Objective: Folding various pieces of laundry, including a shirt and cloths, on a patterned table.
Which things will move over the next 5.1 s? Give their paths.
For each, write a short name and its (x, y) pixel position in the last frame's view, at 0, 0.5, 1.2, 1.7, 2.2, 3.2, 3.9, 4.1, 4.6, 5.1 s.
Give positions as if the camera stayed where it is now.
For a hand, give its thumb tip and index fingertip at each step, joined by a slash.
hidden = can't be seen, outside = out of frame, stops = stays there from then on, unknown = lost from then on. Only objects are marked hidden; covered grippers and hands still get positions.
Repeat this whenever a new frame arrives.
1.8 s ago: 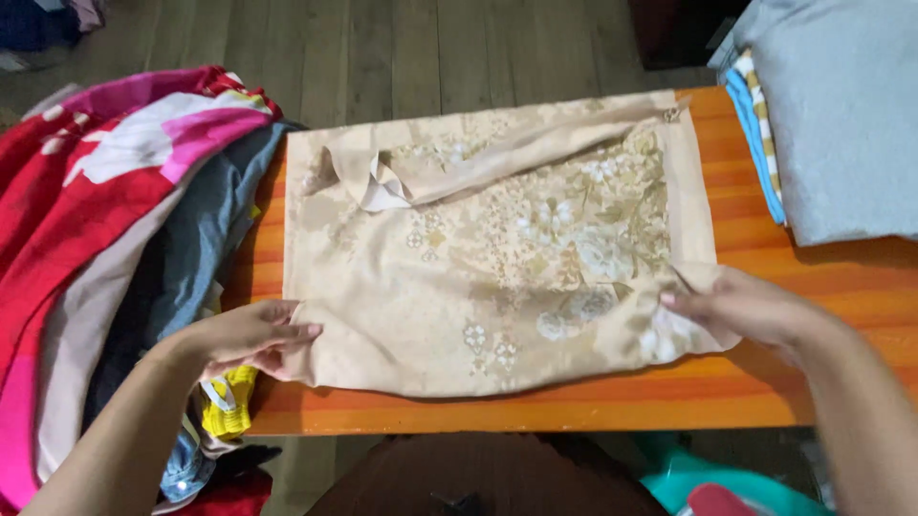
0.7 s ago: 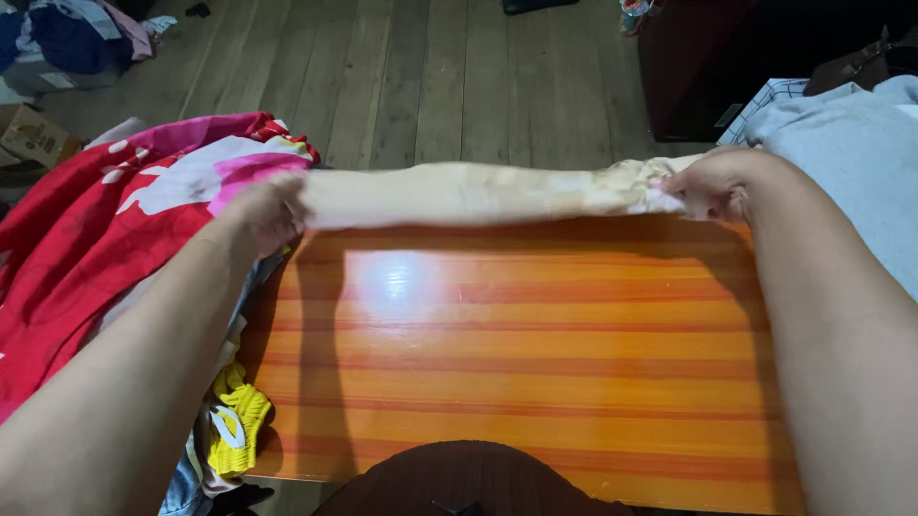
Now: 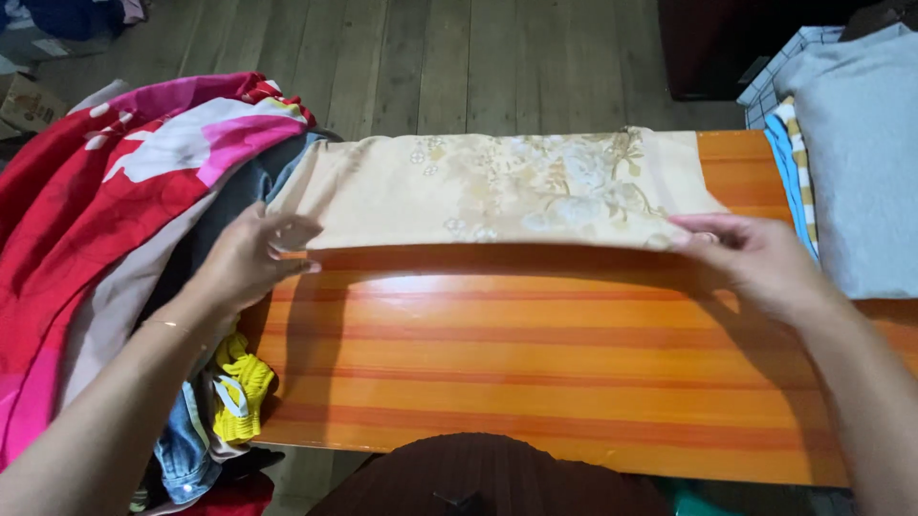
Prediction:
beige floral cloth: (495, 189) (511, 224) (522, 239) (520, 210) (525, 216) (525, 216) (521, 215) (527, 219) (548, 253) (544, 262)
left hand: (315, 259)/(307, 209) (323, 305)/(308, 294) (270, 178)/(288, 179) (339, 151)/(309, 120) (459, 215)/(451, 172) (445, 303)/(437, 227) (327, 273)/(357, 232) (313, 289)/(357, 254) (298, 370)/(319, 341) (320, 213)/(326, 210)
right hand: (682, 245)/(673, 225) (720, 308)/(726, 301) (746, 193)/(739, 184) (668, 161)/(713, 122) (516, 206)/(538, 158) (532, 306)/(550, 235) (687, 286)/(654, 238) (706, 302)/(664, 256) (775, 403)/(744, 386) (756, 221)/(761, 228)

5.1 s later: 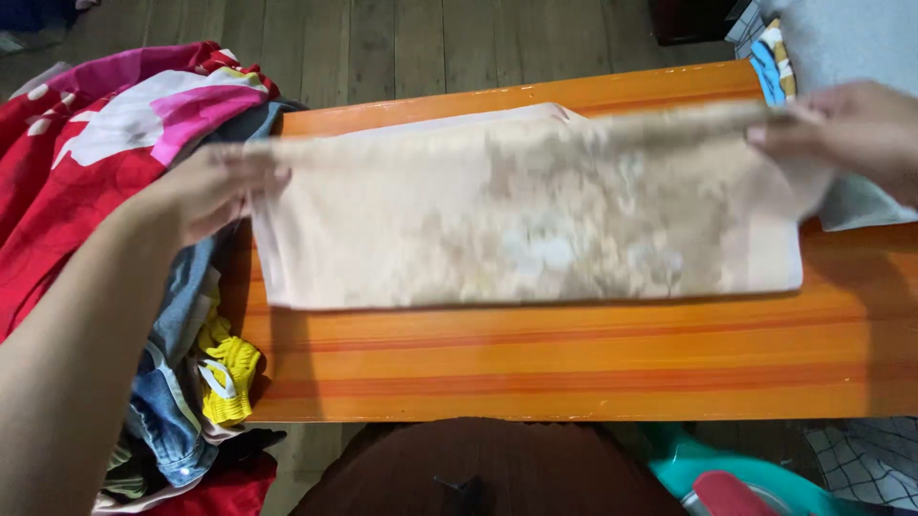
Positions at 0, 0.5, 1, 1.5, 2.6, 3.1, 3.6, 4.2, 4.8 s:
beige floral cloth: (531, 212) (530, 187) (514, 185) (529, 194) (523, 185) stops
left hand: (290, 181)/(298, 179) (351, 151)/(311, 115) (416, 178)/(391, 131) (417, 179)/(395, 131) (416, 177)/(393, 129) (413, 178)/(393, 130) (422, 172)/(392, 121) (339, 162)/(318, 122) (464, 195)/(449, 149)
right hand: (750, 148)/(756, 156) (675, 108)/(694, 93) (590, 186)/(595, 210) (517, 175)/(547, 138) (553, 227)/(549, 177) (707, 56)/(690, 58) (419, 200)/(419, 154) (645, 130)/(678, 83) (484, 194)/(496, 147)

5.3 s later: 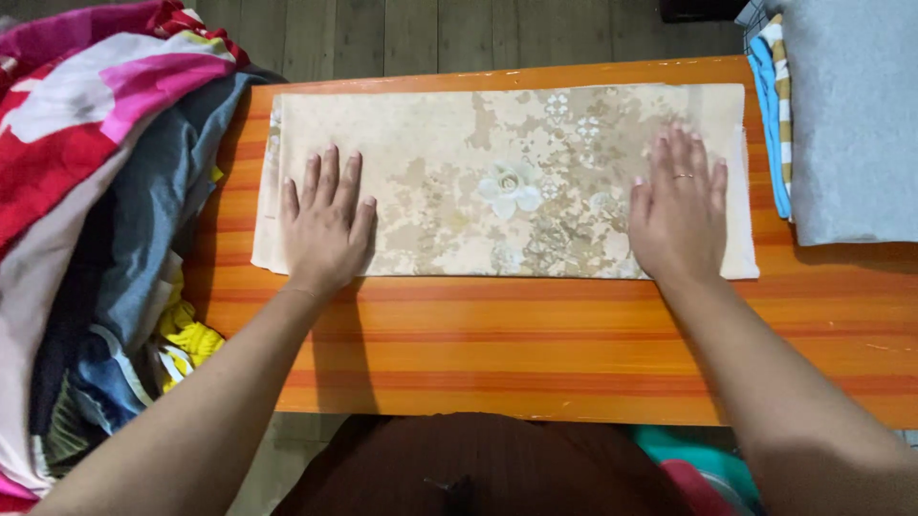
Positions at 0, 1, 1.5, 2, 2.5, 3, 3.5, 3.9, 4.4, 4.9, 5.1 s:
beige floral cloth: (505, 182) (511, 175) (473, 218) (475, 219) (472, 209) stops
left hand: (370, 204)/(352, 153) (289, 249)/(327, 199) (121, 169)/(141, 160) (274, 150)/(239, 108) (401, 182)/(388, 131) (371, 181)/(355, 130) (371, 181)/(354, 129) (370, 181)/(352, 128) (371, 182)/(353, 131) (358, 173)/(323, 125) (299, 170)/(243, 138)
right hand: (636, 182)/(662, 132) (731, 263)/(700, 188) unknown

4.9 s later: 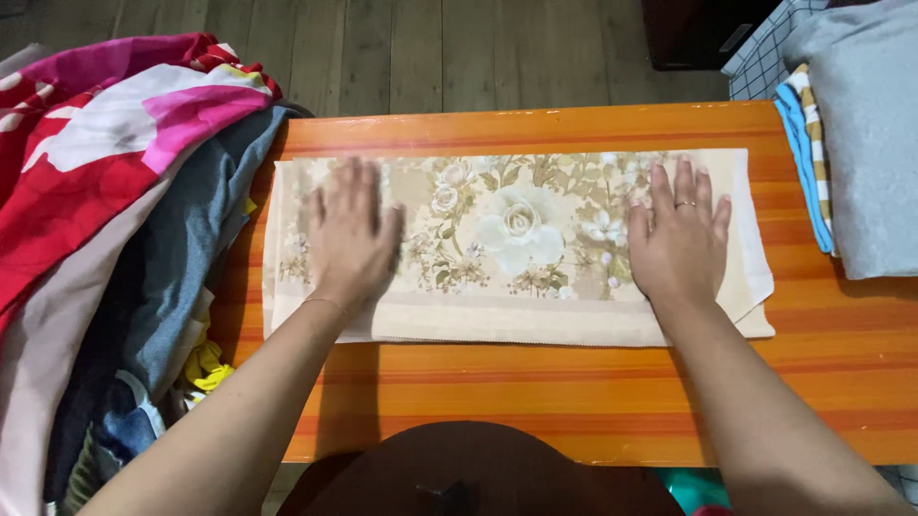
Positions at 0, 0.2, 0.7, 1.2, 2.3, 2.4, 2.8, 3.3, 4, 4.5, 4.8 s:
beige floral cloth: (516, 248) (516, 248) (521, 248) (586, 246) (618, 242) (628, 242) (628, 242) (628, 242) (631, 240) (592, 197) (599, 224)
left hand: (399, 206)/(364, 159) (336, 202)/(282, 169) (324, 210)/(303, 211) (442, 177)/(435, 145) (531, 303)/(524, 192) (526, 306)/(514, 182) (522, 312)/(511, 179) (522, 309)/(505, 177) (520, 264)/(502, 180) (488, 295)/(453, 229) (473, 305)/(488, 257)
right hand: (633, 206)/(654, 161) (647, 204)/(672, 163) (650, 200)/(676, 159) (530, 188)/(515, 163) (678, 220)/(695, 187) (673, 210)/(717, 162) (504, 212)/(531, 160) (691, 212)/(722, 194) (596, 244)/(625, 212) (560, 309)/(552, 261) (648, 331)/(602, 284)

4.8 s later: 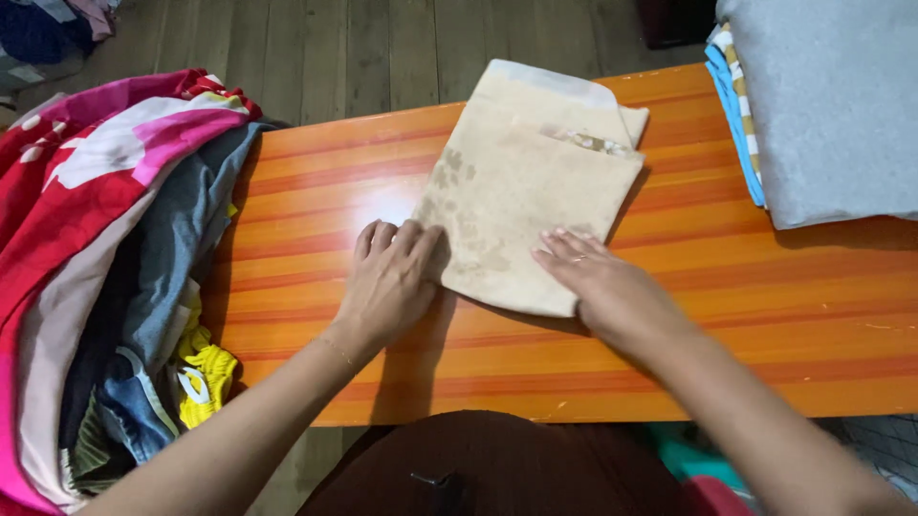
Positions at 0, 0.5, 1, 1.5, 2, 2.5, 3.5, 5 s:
beige floral cloth: (531, 186) (579, 232) (565, 188) (574, 188) (574, 188) (601, 199) outside hidden
left hand: (426, 277)/(435, 231) (463, 281)/(463, 275) (480, 166)/(478, 171) (529, 167)/(518, 112) (527, 193)/(505, 146) (520, 227)/(485, 176) (771, 51)/(791, 60) (15, 291)/(3, 275)
right hand: (594, 285)/(546, 245) (711, 294)/(645, 271) (645, 156)/(641, 179) (553, 171)/(566, 122) (596, 186)/(619, 137) (644, 202)/(688, 168) (912, 81)/outside (338, 244)/(343, 247)

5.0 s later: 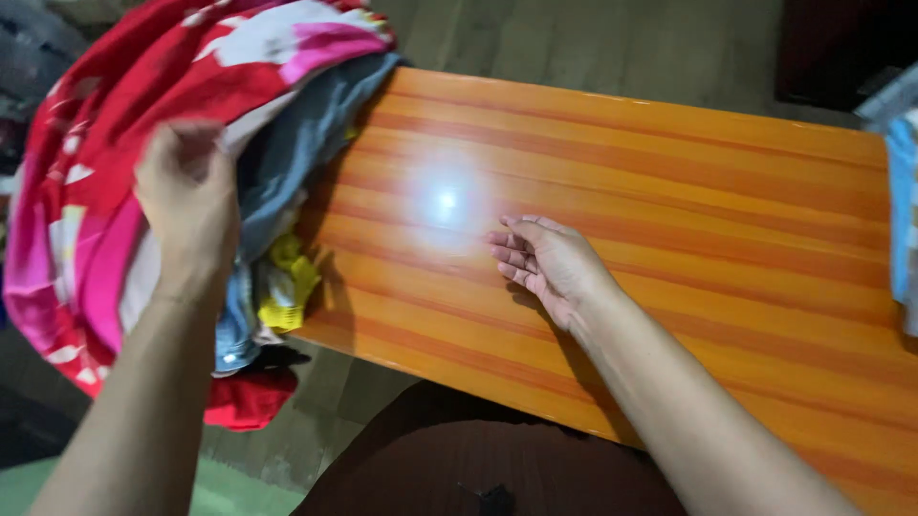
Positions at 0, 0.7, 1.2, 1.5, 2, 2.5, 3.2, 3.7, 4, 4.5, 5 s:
red and pink floral cloth: (136, 122) (254, 118) (425, 197) (537, 217) (720, 251) (670, 228) outside (660, 191) (662, 182) (634, 213) (622, 215)
left hand: (225, 152)/(221, 133) (165, 87)/(158, 102) (461, 40)/(464, 63) (604, 49)/(602, 62) (718, 171)/(739, 191) (623, 153)/(613, 188) outside (528, 195)/(537, 206) (550, 156)/(551, 160) (507, 281)/(515, 277) (528, 236)/(512, 254)
right hand: (511, 220)/(508, 224) (450, 204)/(449, 212) (543, 134)/(450, 153) (625, 161)/(583, 169) (895, 145)/(839, 146) (840, 192)/(756, 228) unknown

